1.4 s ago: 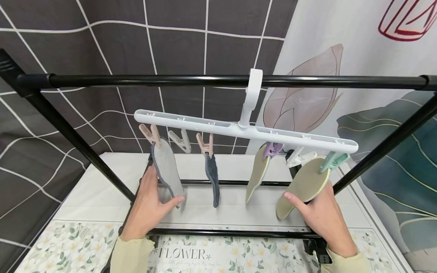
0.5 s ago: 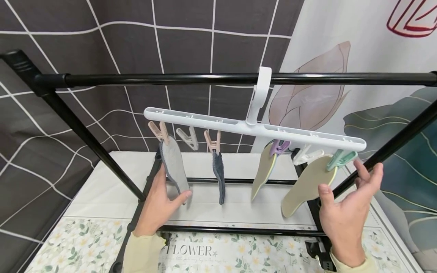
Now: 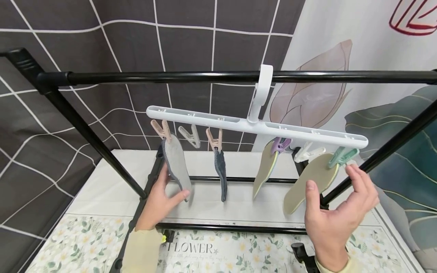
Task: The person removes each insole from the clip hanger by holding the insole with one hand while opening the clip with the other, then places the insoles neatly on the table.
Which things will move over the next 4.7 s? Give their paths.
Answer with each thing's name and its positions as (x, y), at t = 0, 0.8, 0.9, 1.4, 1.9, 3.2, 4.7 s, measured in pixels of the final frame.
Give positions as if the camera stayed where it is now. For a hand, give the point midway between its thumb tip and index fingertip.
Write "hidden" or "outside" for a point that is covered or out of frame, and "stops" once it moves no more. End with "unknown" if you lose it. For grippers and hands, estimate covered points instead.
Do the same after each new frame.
dark gray plush insole: (176, 165) (175, 165) (175, 164) (176, 165) (177, 163) (171, 156) (180, 202)
right hand: (335, 175) (270, 165) (258, 166) (222, 158) (200, 153) (167, 136) (158, 142)

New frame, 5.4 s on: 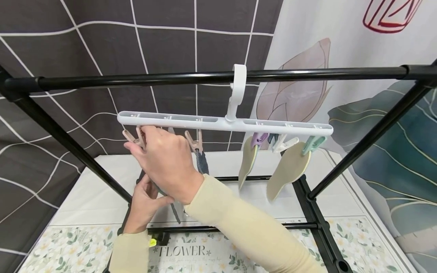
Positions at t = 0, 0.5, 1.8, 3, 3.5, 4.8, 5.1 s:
dark gray plush insole: (171, 205) (173, 205) (175, 205) (170, 195) (168, 188) (174, 189) (174, 193)
white plastic clip hanger: (230, 124) (230, 125) (234, 122) (238, 122) (242, 121) (251, 121) (252, 121)
left hand: (172, 180) (171, 179) (173, 178) (171, 179) (171, 180) (179, 188) (178, 194)
right hand: (136, 143) (137, 143) (144, 144) (148, 141) (151, 137) (157, 133) (158, 134)

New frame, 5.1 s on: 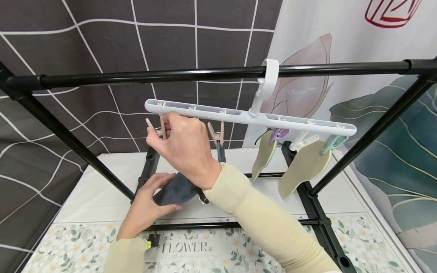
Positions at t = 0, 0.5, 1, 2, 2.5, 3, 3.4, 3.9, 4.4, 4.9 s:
dark gray plush insole: (176, 190) (178, 199) (179, 211) (188, 236) (190, 244) (189, 251) stops
left hand: (180, 191) (180, 200) (180, 214) (181, 248) (187, 255) (189, 261) (187, 265) (185, 266) (184, 266) (190, 263)
right hand: (159, 132) (158, 131) (158, 129) (158, 128) (158, 129) (160, 130) (160, 130) (161, 129) (161, 124) (161, 122)

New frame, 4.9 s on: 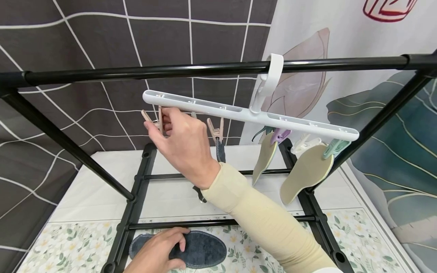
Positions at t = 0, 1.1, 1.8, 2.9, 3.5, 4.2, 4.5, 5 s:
dark gray plush insole: (221, 154) hidden hidden (222, 188) (222, 177) (223, 187) (222, 187) (220, 184)
left hand: (187, 261) (203, 228) (203, 192) (226, 174) (230, 179) (229, 180) stops
right hand: (154, 120) (163, 134) (207, 137) (217, 135) (214, 134) stops

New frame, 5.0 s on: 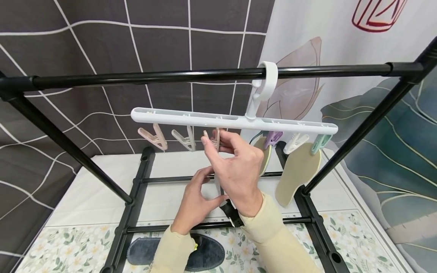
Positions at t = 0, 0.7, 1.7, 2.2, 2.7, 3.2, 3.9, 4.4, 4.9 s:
dark gray plush insole: (218, 184) (218, 182) (218, 181) (219, 180) (218, 179) (217, 178) (217, 178) (216, 176) (214, 175)

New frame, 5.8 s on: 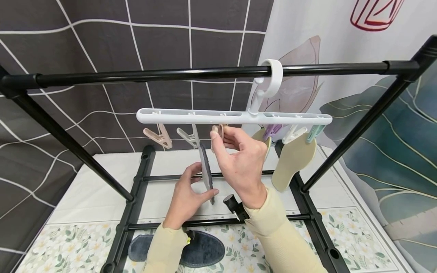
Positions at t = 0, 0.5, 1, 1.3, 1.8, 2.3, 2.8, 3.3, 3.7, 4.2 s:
dark gray plush insole: (206, 171) (199, 171) (193, 173) (191, 175) (186, 180) (178, 191) (173, 206) (170, 221) (172, 240) (172, 249)
left hand: (213, 176) (211, 177) (207, 174) (204, 175) (199, 181) (193, 191) (187, 205) (182, 221) (182, 238) (179, 246)

